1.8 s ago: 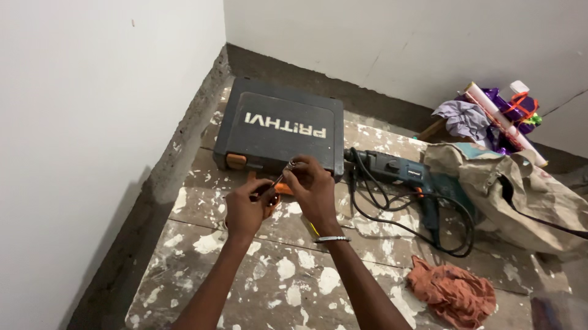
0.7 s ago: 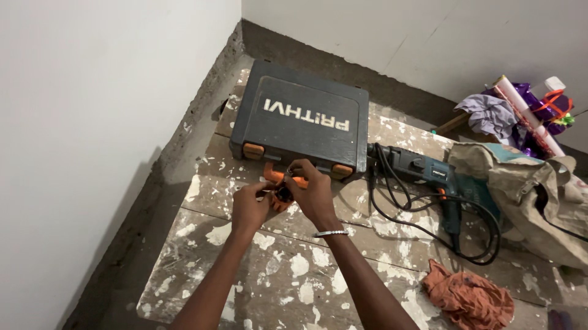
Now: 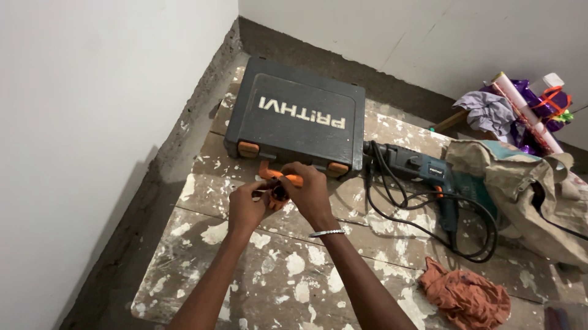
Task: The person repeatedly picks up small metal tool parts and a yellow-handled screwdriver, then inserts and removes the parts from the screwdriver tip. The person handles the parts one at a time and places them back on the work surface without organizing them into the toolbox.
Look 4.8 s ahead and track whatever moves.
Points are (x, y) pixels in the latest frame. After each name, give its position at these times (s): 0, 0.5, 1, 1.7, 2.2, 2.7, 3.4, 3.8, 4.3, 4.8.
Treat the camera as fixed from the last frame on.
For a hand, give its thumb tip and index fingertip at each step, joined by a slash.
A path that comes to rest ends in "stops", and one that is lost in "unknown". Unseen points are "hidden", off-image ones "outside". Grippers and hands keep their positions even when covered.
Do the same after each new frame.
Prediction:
yellow screwdriver handle: (332, 225) (332, 225) (333, 225) (330, 225) (346, 224) (368, 214) (422, 217) (431, 218) (427, 216) (438, 230)
flat-tipped metal screwdriver shaft: hidden hidden (345, 224) (345, 229) (368, 239) (410, 211) (477, 208) (451, 213) (463, 214) (487, 220)
left hand: (268, 193)/(269, 181) (299, 186)/(297, 180) (342, 250)/(340, 236) (334, 244)/(340, 236) (350, 233)/(352, 222) (369, 217)/(369, 204) (418, 224)/(424, 206) (424, 223)/(431, 205) (424, 223)/(428, 203) (433, 233)/(436, 214)
right hand: (282, 179)/(286, 170) (334, 203)/(335, 195) (354, 234)/(355, 219) (353, 236)/(356, 236) (368, 234)/(367, 231) (407, 214)/(404, 209) (472, 214)/(469, 207) (460, 220)/(462, 201) (484, 224)/(462, 208) (492, 228)/(482, 221)

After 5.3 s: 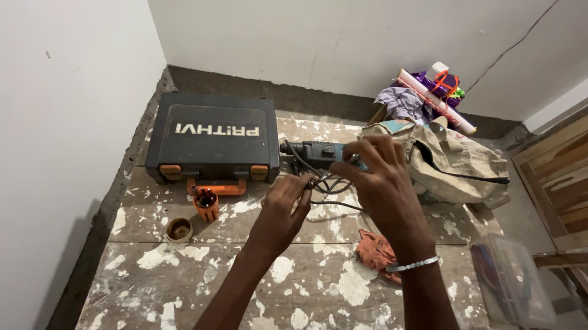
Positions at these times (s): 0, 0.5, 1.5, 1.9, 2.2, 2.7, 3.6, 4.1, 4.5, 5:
yellow screwdriver handle: (310, 186) (316, 188) (320, 178) (315, 185) (308, 208) (308, 228) (231, 195) (174, 203) (181, 208) (180, 213)
flat-tipped metal screwdriver shaft: (336, 170) (345, 152) (346, 136) (344, 138) (344, 140) (379, 131) (258, 175) (227, 170) (213, 180) (202, 188)
left hand: (309, 192)/(311, 176) (317, 189)/(320, 174) (319, 176)/(326, 168) (321, 175)/(329, 181) (322, 173)/(334, 183) (324, 205)/(329, 193) (252, 185)/(251, 171) (197, 203)/(180, 180) (193, 208)/(186, 190) (191, 211)/(189, 197)
right hand: (347, 172)/(336, 173) (349, 156)/(328, 155) (335, 155)/(332, 137) (334, 151)/(329, 144) (336, 152)/(329, 151) (382, 130)/(375, 126) (256, 182)/(247, 166) (222, 176)/(221, 169) (210, 185)/(213, 179) (205, 185)/(207, 180)

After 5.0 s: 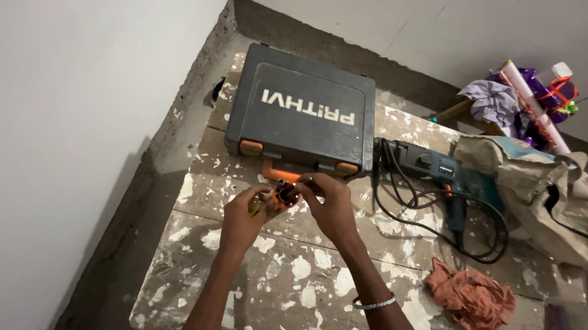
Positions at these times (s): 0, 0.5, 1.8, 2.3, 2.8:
yellow screwdriver handle: (256, 204) (255, 206) (324, 192) (299, 190) (295, 193)
left hand: (268, 204)/(268, 187) (264, 206)/(266, 189) (283, 190)/(282, 174) (284, 194)/(287, 178) (287, 202)/(285, 175)
right hand: (299, 186)/(301, 178) (289, 190)/(289, 181) (322, 196)/(328, 174) (301, 195)/(304, 173) (298, 197)/(296, 178)

